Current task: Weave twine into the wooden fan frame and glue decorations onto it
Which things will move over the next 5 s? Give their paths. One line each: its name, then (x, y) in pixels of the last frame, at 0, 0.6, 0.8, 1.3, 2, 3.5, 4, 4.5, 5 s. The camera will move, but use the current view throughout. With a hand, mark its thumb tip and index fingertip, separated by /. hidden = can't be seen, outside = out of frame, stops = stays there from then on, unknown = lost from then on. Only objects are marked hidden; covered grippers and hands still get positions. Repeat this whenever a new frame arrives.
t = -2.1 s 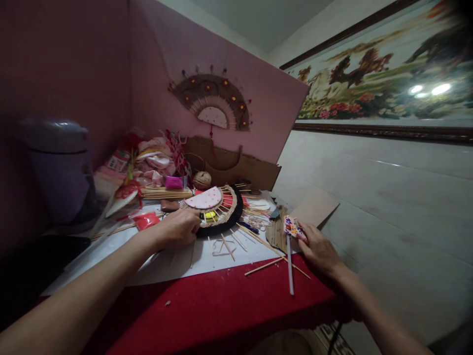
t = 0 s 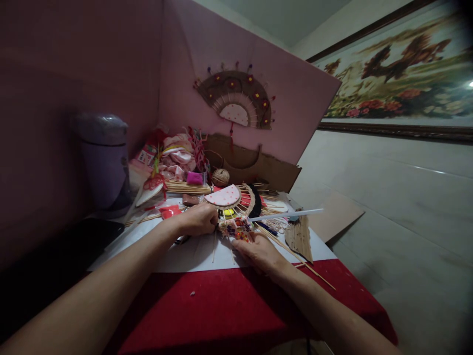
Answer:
floral hot glue gun: (238, 230) (238, 230) (238, 230) (238, 229) (239, 230) (314, 223) (308, 238) (317, 248) (317, 248)
right hand: (230, 240)/(239, 248) (231, 242)/(239, 249) (231, 242)/(238, 250) (231, 242)/(239, 249) (231, 242)/(238, 250) (310, 228)/(308, 241) (313, 245)/(308, 236) (235, 241)/(232, 243) (222, 231)/(222, 228)

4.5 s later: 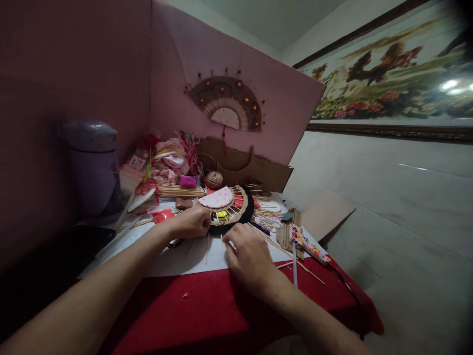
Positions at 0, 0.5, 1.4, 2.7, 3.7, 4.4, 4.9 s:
right hand: (227, 242)/(224, 245) (215, 233)/(215, 230) (212, 233)/(215, 231) (215, 234)/(213, 233) (215, 237)/(212, 236) (220, 236)/(212, 237) (220, 235)/(212, 237)

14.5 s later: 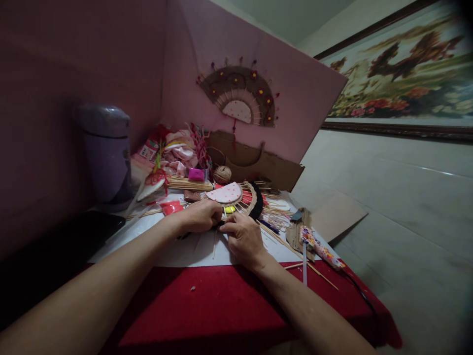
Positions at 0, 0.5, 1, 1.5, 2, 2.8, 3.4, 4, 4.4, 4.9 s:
left hand: (211, 222)/(214, 225) (215, 224)/(216, 223) (216, 224)/(216, 224) (218, 223)/(216, 223) (215, 204)/(222, 205) (205, 191)/(211, 188) (208, 194)/(212, 192) (207, 193)/(212, 192) (207, 193)/(212, 192) (203, 197)/(209, 195)
right hand: (229, 229)/(217, 230) (237, 221)/(225, 218) (238, 219)/(226, 217) (237, 220)/(225, 218) (237, 221)/(225, 218) (232, 227)/(218, 226) (231, 227)/(217, 227) (228, 216)/(228, 219) (228, 216)/(228, 221) (219, 228)/(218, 231)

